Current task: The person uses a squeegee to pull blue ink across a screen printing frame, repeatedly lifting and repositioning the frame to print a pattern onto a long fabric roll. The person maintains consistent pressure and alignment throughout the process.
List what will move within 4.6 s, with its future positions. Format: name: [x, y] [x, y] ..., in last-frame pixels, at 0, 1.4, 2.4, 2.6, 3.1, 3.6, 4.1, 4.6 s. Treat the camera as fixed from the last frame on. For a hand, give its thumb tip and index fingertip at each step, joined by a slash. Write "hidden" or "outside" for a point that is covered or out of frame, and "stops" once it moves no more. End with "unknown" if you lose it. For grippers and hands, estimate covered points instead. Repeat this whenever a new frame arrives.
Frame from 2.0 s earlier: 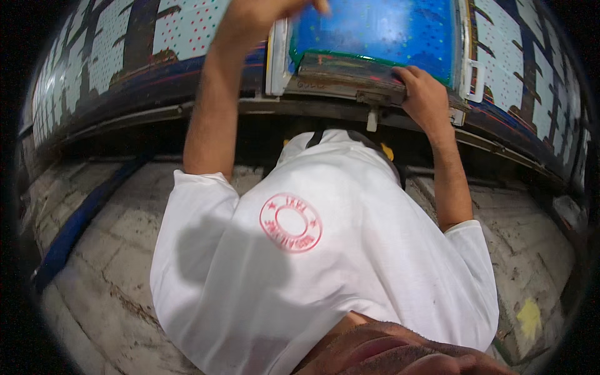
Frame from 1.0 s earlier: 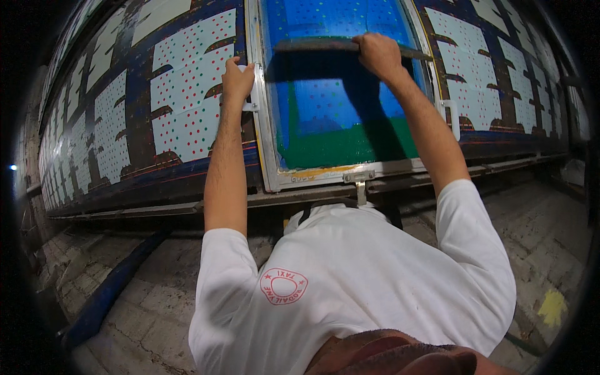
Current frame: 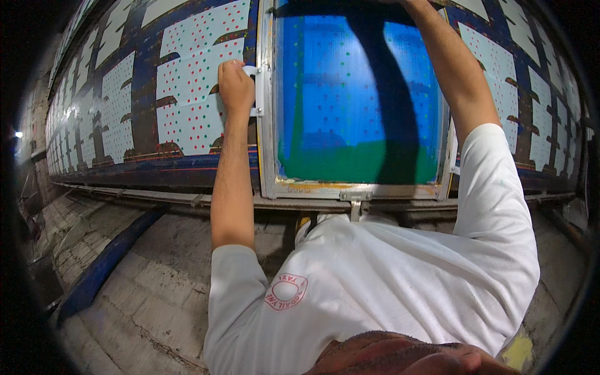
metal screen printing frame with blue mesh: [358, 82] [358, 82] [351, 81] [356, 77] [366, 82] [358, 96] [361, 99] [356, 105]
paint-stained wide squeegee: [356, 2] [363, 185] [361, 188] [364, 188] [368, 187] [367, 192] stops
left hand: [238, 62]/[240, 64] [242, 48]/[239, 57] [226, 57]/[231, 69] [219, 52]/[227, 62] [227, 40]/[231, 44] [234, 55]/[239, 62] [240, 60]/[241, 67] [244, 63]/[240, 66]
right hand: outside [381, 194]/[372, 174] [457, 146]/[453, 134] [457, 144]/[453, 133] [469, 145]/[464, 133] [470, 152]/[468, 139] stops

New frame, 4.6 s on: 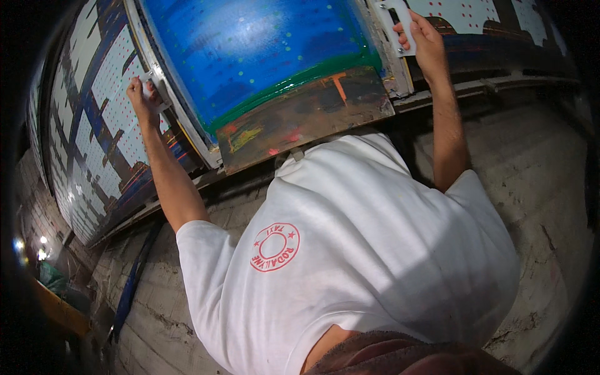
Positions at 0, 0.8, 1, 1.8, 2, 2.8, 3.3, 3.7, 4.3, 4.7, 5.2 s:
metal screen printing frame with blue mesh: [253, 39] [251, 20] [251, 20] [251, 20] [251, 20] [251, 20] [251, 20] [251, 20] [251, 20] [251, 20] [245, 11]
paint-stained wide squeegee: [302, 117] [295, 107] [298, 99] outside outside outside [296, 85] [299, 86] [304, 112] stops
left hand: [136, 78]/[139, 81] [166, 70]/[154, 60] [166, 69]/[153, 58] [167, 77]/[154, 66] [168, 79]/[154, 68] [147, 74]/[150, 71] [145, 72]/[150, 70] [147, 64]/[159, 67] [137, 78]/[155, 82] [138, 79]/[154, 83] [138, 81]/[147, 78]
right hand: [411, 24]/[401, 11] [328, 123]/[295, 109] [318, 113]/[291, 93] outside outside outside [307, 91]/[289, 79] [319, 93]/[297, 81] [339, 121]/[324, 100] [396, 18]/[395, 3] [396, 16]/[388, 7]

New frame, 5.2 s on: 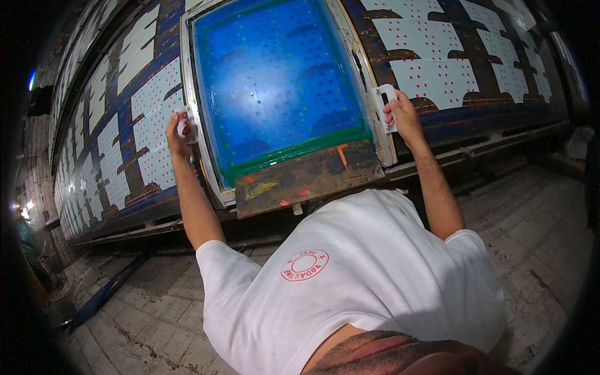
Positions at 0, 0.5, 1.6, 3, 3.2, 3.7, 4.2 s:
metal screen printing frame with blue mesh: [274, 82] [304, 67] [416, 63] stops
paint-stained wide squeegee: [307, 178] [338, 160] [444, 142] [438, 126] [434, 102] [393, 3] hidden
left hand: [175, 113]/[182, 113] [169, 78]/[179, 80] [314, 55]/[316, 60] [335, 53]/[329, 56] [336, 53]/[334, 57] [329, 58]/[332, 64] [334, 61]/[330, 66]
right hand: [392, 100]/[387, 92] [423, 78]/[416, 69] [488, 87]/[481, 80] [454, 132]/[447, 115] [446, 110]/[439, 92] [394, 3]/outside outside

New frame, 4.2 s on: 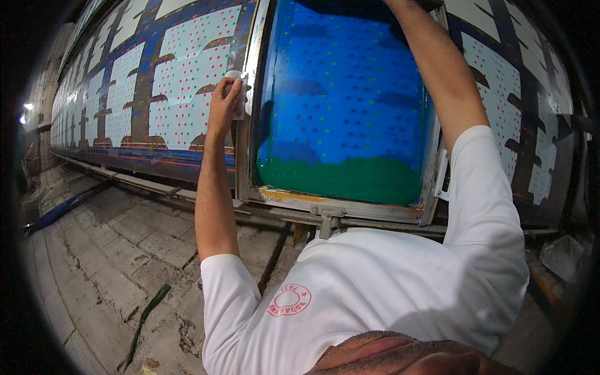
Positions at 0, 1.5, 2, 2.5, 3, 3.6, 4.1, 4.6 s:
metal screen printing frame with blue mesh: [345, 98] [345, 98] [345, 98] [345, 98] [348, 93] [425, 105] [483, 134] [483, 138]
paint-stained wide squeegee: hidden [343, 178] [341, 207] [344, 204] [340, 205] [419, 212] [471, 216] [471, 215]
left hand: [239, 81]/[241, 84] [237, 66]/[251, 72] [225, 69]/[239, 73] [222, 71]/[232, 75] [216, 69]/[230, 71] [282, 39]/[291, 43] [404, 80]/[401, 82] [411, 85]/[408, 86]
right hand: outside [361, 189]/[348, 171] [352, 223]/[339, 203] [454, 174]/[462, 159] [448, 162]/[445, 151] [498, 163]/[496, 151] [524, 179]/[522, 169] [522, 182]/[518, 174]

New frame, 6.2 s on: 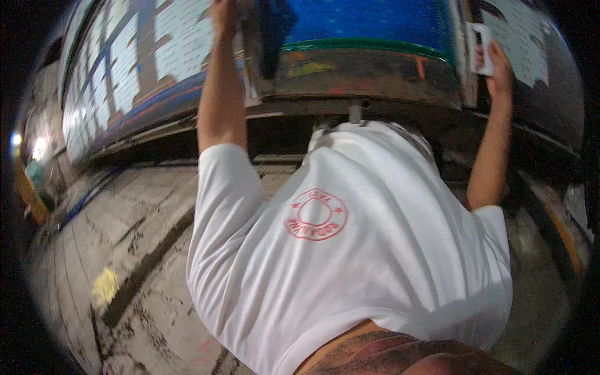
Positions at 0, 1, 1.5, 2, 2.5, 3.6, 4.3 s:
metal screen printing frame with blue mesh: [366, 9] outside stops
paint-stained wide squeegee: [366, 75] [363, 64] [363, 29] outside hidden [371, 60] [371, 80]
left hand: outside outside outside outside outside/[241, 0] outside outside
right hand: [488, 45]/[483, 36] [404, 79]/[378, 56] [379, 37]/[366, 13] outside outside [392, 60]/[375, 44] [385, 96]/[371, 71]

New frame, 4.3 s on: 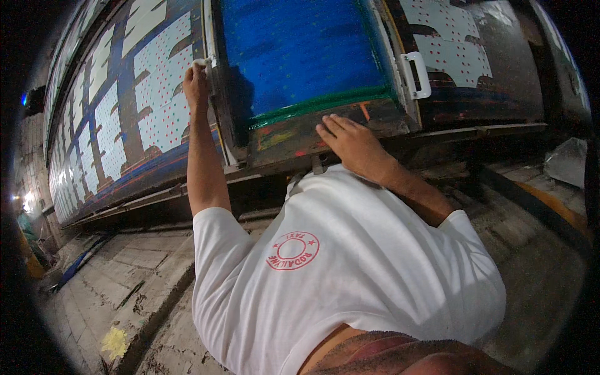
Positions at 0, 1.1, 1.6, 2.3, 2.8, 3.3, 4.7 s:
metal screen printing frame with blue mesh: [300, 49] [297, 44] [298, 38] [345, 14] [431, 46] [441, 47] [442, 40]
paint-stained wide squeegee: [326, 131] [327, 137] [324, 136] [365, 105] [452, 113] [459, 115] [465, 102]
left hand: [196, 64]/[205, 67] [195, 68]/[201, 70] [182, 60]/[188, 61] [200, 12]/[201, 15] [335, 5]/[334, 11] [344, 18]/[340, 21] [369, 19]/[358, 22]
right hand: [339, 143]/[323, 125] [418, 70]/[414, 64] [415, 72]/[410, 66] [455, 57]/[449, 51] [506, 68]/[500, 65] [509, 74]/[503, 71] [482, 109]/[472, 93]

